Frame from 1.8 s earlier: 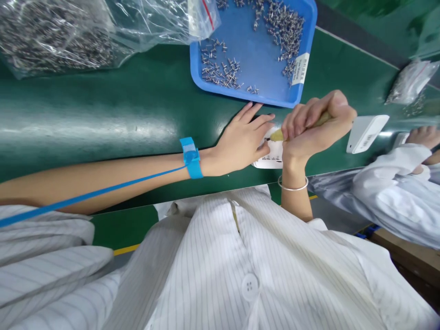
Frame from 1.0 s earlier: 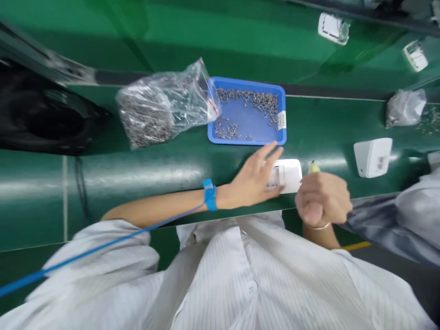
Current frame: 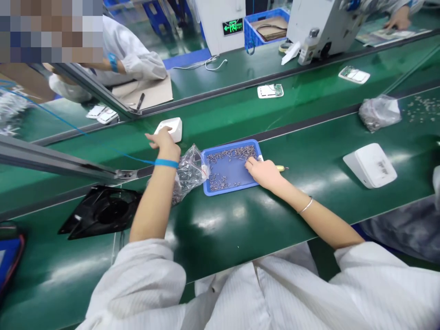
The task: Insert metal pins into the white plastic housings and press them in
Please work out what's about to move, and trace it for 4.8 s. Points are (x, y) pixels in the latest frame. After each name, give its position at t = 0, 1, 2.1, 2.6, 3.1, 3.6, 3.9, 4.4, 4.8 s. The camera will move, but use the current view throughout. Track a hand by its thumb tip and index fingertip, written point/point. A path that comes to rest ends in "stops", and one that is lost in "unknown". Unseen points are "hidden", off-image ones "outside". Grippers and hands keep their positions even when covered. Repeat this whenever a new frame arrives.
white plastic housing: (171, 185) outside stops
white plastic housing: (371, 166) (371, 166) (366, 162) (364, 166) (269, 215) (272, 209) stops
yellow-handled pressing tool: (279, 169) (283, 171) (367, 186) (365, 186) (276, 227) (273, 218) (273, 217) (269, 219) (268, 218)
right hand: (251, 166)/(249, 168) (251, 164)/(252, 164) (351, 173)/(354, 168) (359, 184)/(359, 182) (258, 222)/(261, 223) (261, 215)/(266, 213) (261, 212)/(266, 211) (257, 213)/(264, 215) (257, 211)/(265, 214)

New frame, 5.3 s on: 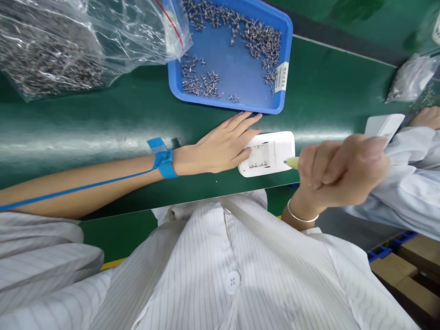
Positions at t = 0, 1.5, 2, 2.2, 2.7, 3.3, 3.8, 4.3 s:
white plastic housing: (267, 154) (267, 157) (252, 36) hidden hidden hidden hidden hidden
yellow-handled pressing tool: (297, 163) (274, 154) (290, 90) (282, 92) (271, 94) hidden hidden hidden
left hand: (253, 154)/(263, 134) (255, 166)/(262, 124) unknown
right hand: (340, 133)/(286, 158) (292, 194)/(284, 196) (227, 85)/(233, 67) (228, 88)/(226, 79) (212, 98)/(208, 96) (208, 93)/(208, 87) (218, 61)/(213, 57) (220, 59)/(229, 59)

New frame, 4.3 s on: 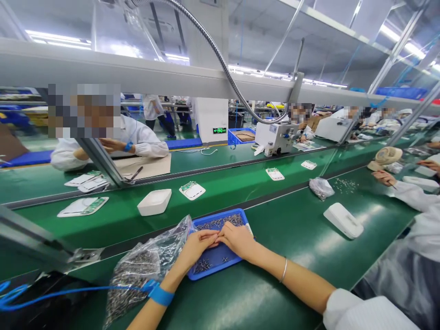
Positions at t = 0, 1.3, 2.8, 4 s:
left hand: (220, 236)/(220, 234) (222, 242)/(220, 239) (219, 244)/(219, 249) (225, 243)/(229, 247)
right hand: (217, 239)/(221, 235) (220, 243)/(222, 237) (226, 244)/(219, 239) (227, 244)/(226, 240)

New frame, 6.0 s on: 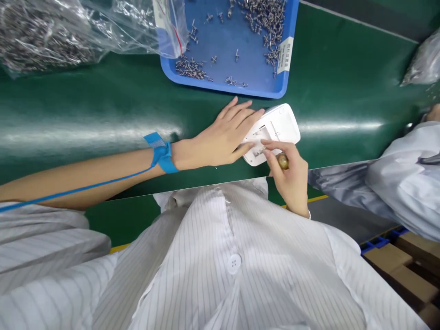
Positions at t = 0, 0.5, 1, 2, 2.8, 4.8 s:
white plastic housing: (272, 133) (263, 135) (260, 133) (257, 135) (254, 141) (260, 137)
yellow-handled pressing tool: (283, 161) (265, 149) (262, 147) (265, 145) hidden (251, 149)
left hand: (257, 147)/(268, 115) (253, 154)/(272, 115) (255, 156)/(272, 120) (255, 157)/(271, 117) (250, 141)/(266, 117) (248, 149)/(264, 111)
right hand: (263, 154)/(263, 150) (254, 141)/(257, 140) (252, 140)/(253, 138) (251, 138)/(254, 142) unknown

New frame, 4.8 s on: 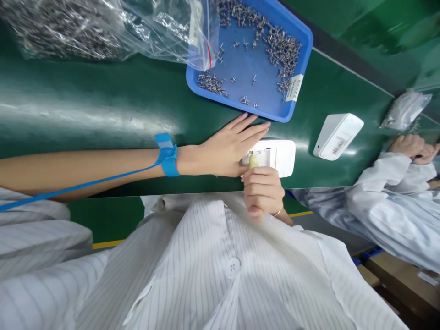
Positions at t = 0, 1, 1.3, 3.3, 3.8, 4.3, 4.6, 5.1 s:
white plastic housing: (270, 158) outside outside hidden hidden hidden hidden hidden
white plastic housing: (338, 136) (338, 136) (338, 136) (338, 136) (338, 136) (338, 136) (337, 137) (278, 159)
yellow-handled pressing tool: (254, 163) hidden hidden hidden hidden hidden hidden (269, 178)
right hand: (218, 219)/(246, 198) (314, 325)/(283, 302) (314, 315)/(278, 291) unknown

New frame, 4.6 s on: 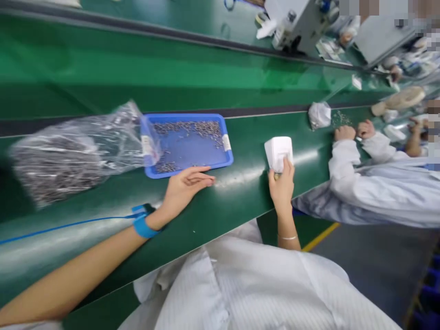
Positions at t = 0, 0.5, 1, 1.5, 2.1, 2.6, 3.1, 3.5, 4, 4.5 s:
white plastic housing: (279, 153) (226, 196) (222, 196) (227, 193) (227, 192) (227, 192) (224, 194) (219, 198) (217, 198) (225, 195)
yellow-handled pressing tool: hidden (238, 211) (235, 208) (235, 196) (235, 199) (234, 197) (239, 201) (225, 186) (224, 187) (218, 201)
left hand: (215, 182)/(212, 171) (221, 193)/(215, 181) (221, 198)/(214, 187) (224, 201)/(227, 177) (225, 202)/(228, 181) (225, 202)/(228, 183) (225, 193)/(228, 179) (225, 192)/(227, 174) (226, 194)/(229, 177) (226, 197)/(227, 178)
right hand: (273, 170)/(282, 158) (222, 209)/(221, 198) (221, 202)/(224, 199) (227, 196)/(231, 197) (225, 194)/(227, 194) (223, 194)/(229, 194) (248, 182)/(227, 196) (209, 178)/(215, 183) (210, 173)/(214, 180) (229, 224)/(235, 220)

